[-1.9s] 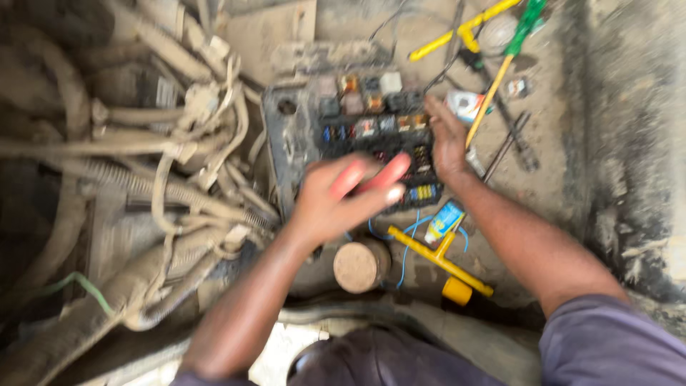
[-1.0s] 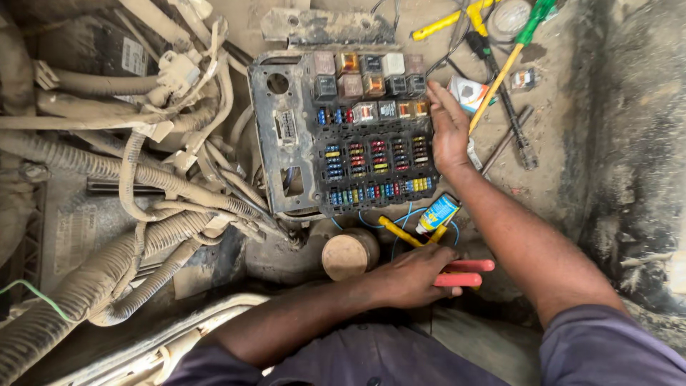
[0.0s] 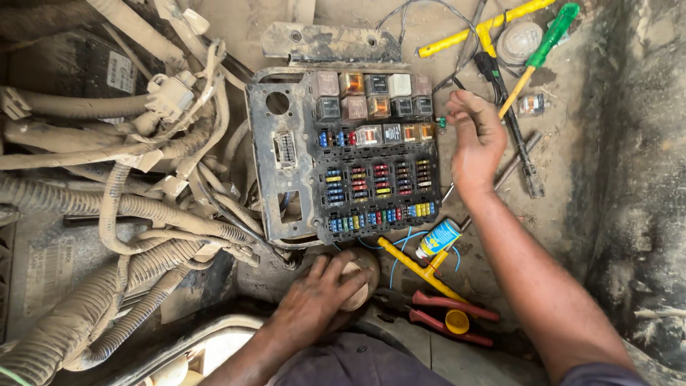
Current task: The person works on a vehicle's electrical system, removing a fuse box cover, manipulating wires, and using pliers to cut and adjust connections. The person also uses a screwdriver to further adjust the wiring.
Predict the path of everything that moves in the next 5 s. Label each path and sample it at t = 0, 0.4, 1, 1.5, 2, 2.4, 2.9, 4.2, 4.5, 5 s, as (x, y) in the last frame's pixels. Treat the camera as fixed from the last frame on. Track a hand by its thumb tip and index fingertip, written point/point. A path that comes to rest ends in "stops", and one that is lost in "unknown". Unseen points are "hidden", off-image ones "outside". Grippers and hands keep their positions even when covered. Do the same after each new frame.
translucent plastic jar: (360, 270) (324, 286) (302, 312) (299, 297) (311, 282) (320, 277) (326, 278) (335, 277) (319, 284) (312, 287)
round tan jar lid: (349, 284) (304, 298) (267, 348) (256, 312) (281, 300) (292, 300) (309, 292) (318, 285) (300, 287) (288, 291)
left hand: (341, 309)/(367, 270) (320, 320)/(306, 267) (292, 336)/(265, 292) (264, 299)/(248, 284) (260, 279)/(283, 271) (267, 285)/(293, 273) (320, 301)/(300, 269) (342, 312)/(307, 260) (316, 302)/(286, 286) (317, 328)/(291, 287)
right hand: (461, 114)/(459, 95) (337, 308)/(303, 268) (314, 271)/(287, 289) (311, 270)/(290, 278) (319, 267)/(304, 259) (342, 289)/(322, 288) (327, 293)/(329, 277) (348, 307)/(323, 249) (326, 314)/(309, 256) (327, 318)/(303, 260)

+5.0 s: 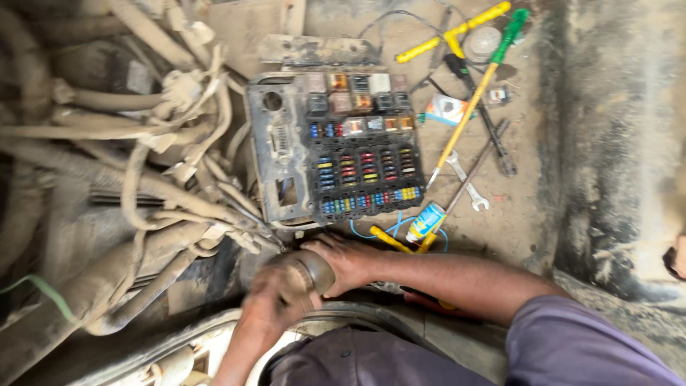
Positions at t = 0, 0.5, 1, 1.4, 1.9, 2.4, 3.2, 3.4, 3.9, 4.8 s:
fuse box with metal bracket: (336, 139) (336, 139) (336, 139) (336, 139) (336, 139) (330, 140) (340, 189) (357, 206) (388, 230) (390, 241)
small silver open-end wrench: hidden hidden hidden hidden hidden hidden hidden hidden (381, 102) (419, 97)
looped black wire: (405, 41) (405, 41) (405, 41) (405, 41) (405, 41) (405, 41) (405, 41) (405, 41) (403, 20) (430, 29)
left hand: (318, 299)/(293, 262) (298, 297)/(276, 277) (306, 305)/(300, 260) (318, 294)/(308, 257) (268, 238)/(257, 208) (273, 162)/(232, 146) (285, 243)/(275, 218) (292, 261)/(284, 228) (288, 275)/(281, 255) (288, 293)/(285, 287)
right hand: (328, 298)/(303, 244) (326, 299)/(304, 246) (332, 296)/(303, 249) (325, 299)/(301, 247) (359, 181)/(354, 182) (403, 110)/(410, 119) (413, 72)/(401, 45) (370, 117)/(356, 85) (419, 74)/(404, 58) (431, 88)/(425, 73)

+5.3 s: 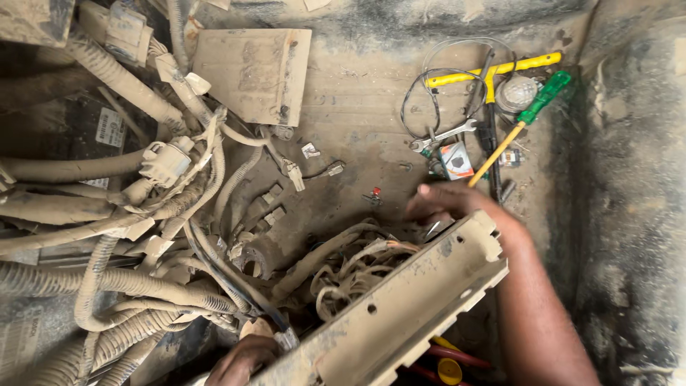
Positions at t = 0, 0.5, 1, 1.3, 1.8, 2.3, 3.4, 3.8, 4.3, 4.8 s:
translucent plastic jar: (295, 342) (295, 342) (295, 342) (295, 342) (295, 342) (295, 342) (278, 348) (268, 346) (257, 344) (257, 344)
round tan jar lid: (256, 330) (256, 330) (256, 330) (256, 330) (256, 330) hidden (248, 333) (249, 358) (239, 361) (239, 361)
fuse box with metal bracket: (381, 303) (354, 222) (396, 171) (385, 245) (371, 254) (362, 223) (351, 242) (362, 250) (374, 248) (379, 242)
left hand: (283, 371)/(277, 351) (274, 303)/(241, 256) (337, 267)/(294, 236) (301, 322)/(288, 287) (276, 319)/(281, 297) (260, 279)/(278, 271) (276, 346)/(242, 338) outside/(250, 339) (367, 199)/(347, 152) (396, 243)/(373, 203)
right hand: (425, 195)/(415, 209) (445, 138)/(424, 138) (444, 109)/(415, 107) (451, 123)/(427, 114) (416, 199)/(404, 169) (416, 224)/(410, 174) (398, 200)/(396, 166) (392, 184)/(398, 151) (412, 204)/(412, 153) (388, 175)/(407, 162)

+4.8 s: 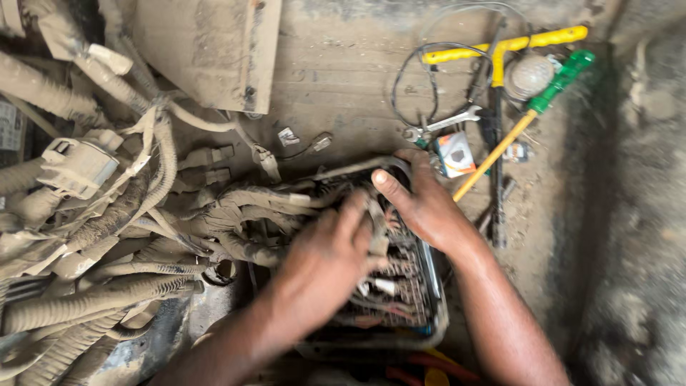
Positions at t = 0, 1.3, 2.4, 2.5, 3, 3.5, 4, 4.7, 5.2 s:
fuse box with metal bracket: (367, 257) (347, 248) (336, 266) (336, 265) (335, 264) (337, 266) (355, 278) (372, 282) (350, 126)
left hand: (386, 258)/(361, 207) (310, 222)/(301, 200) (327, 237)/(344, 221) (326, 230)/(339, 214) (326, 227)/(332, 202) (329, 218)/(326, 208) (335, 183)/(333, 148) (336, 197)/(315, 169) (235, 101)/(217, 63)
right hand: (380, 178)/(404, 154) (382, 228)/(420, 162) (372, 225)/(407, 159) (373, 225)/(406, 159) (375, 227)/(406, 159) (388, 200)/(414, 161) (400, 209)/(419, 183) (424, 225)/(501, 140) unknown

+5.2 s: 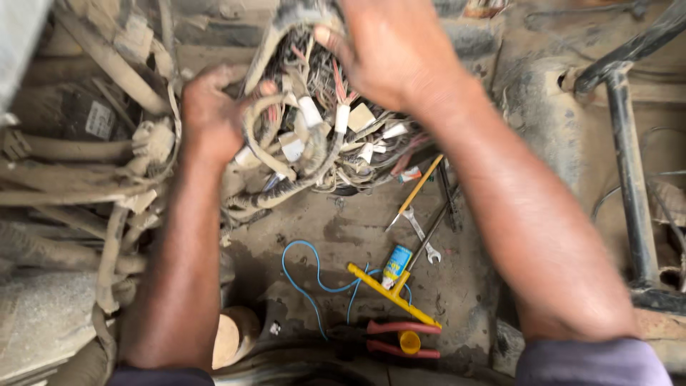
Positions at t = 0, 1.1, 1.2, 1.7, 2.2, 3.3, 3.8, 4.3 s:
fuse box with metal bracket: (338, 113) (324, 69) (325, 69) (312, 82) (310, 85) (313, 87) (311, 74) (299, 83)
left hand: (277, 91)/(265, 76) (262, 72)/(238, 69) (262, 71)/(242, 71) (235, 33)/(234, 22) outside/(256, 15) (245, 4)/(262, 31) (267, 81)/(261, 65) (283, 86)/(290, 87)

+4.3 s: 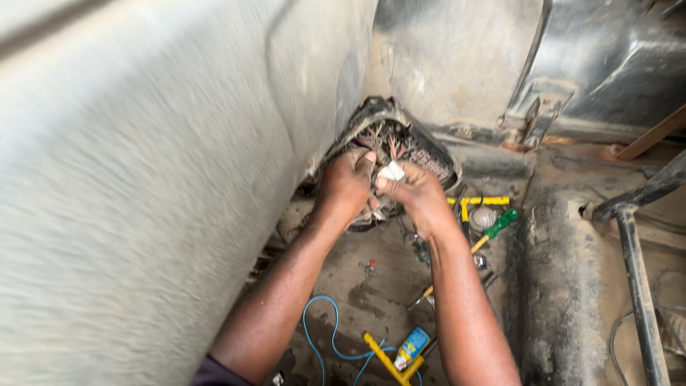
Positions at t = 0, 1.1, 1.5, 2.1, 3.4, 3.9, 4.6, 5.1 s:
left hand: (373, 160)/(374, 162) (388, 176)/(391, 174) (386, 179)/(389, 177) (370, 185)/(377, 175) (378, 161)/(380, 148) (376, 173)/(381, 172) (374, 180)/(373, 173) (368, 174)/(373, 158)
right hand: (378, 178)/(376, 176) (402, 188)/(395, 165) (390, 198)/(397, 177) (395, 194)/(400, 196) (399, 159)/(394, 153) (382, 166)/(378, 163) (388, 175)/(377, 169) (386, 167)/(390, 161)

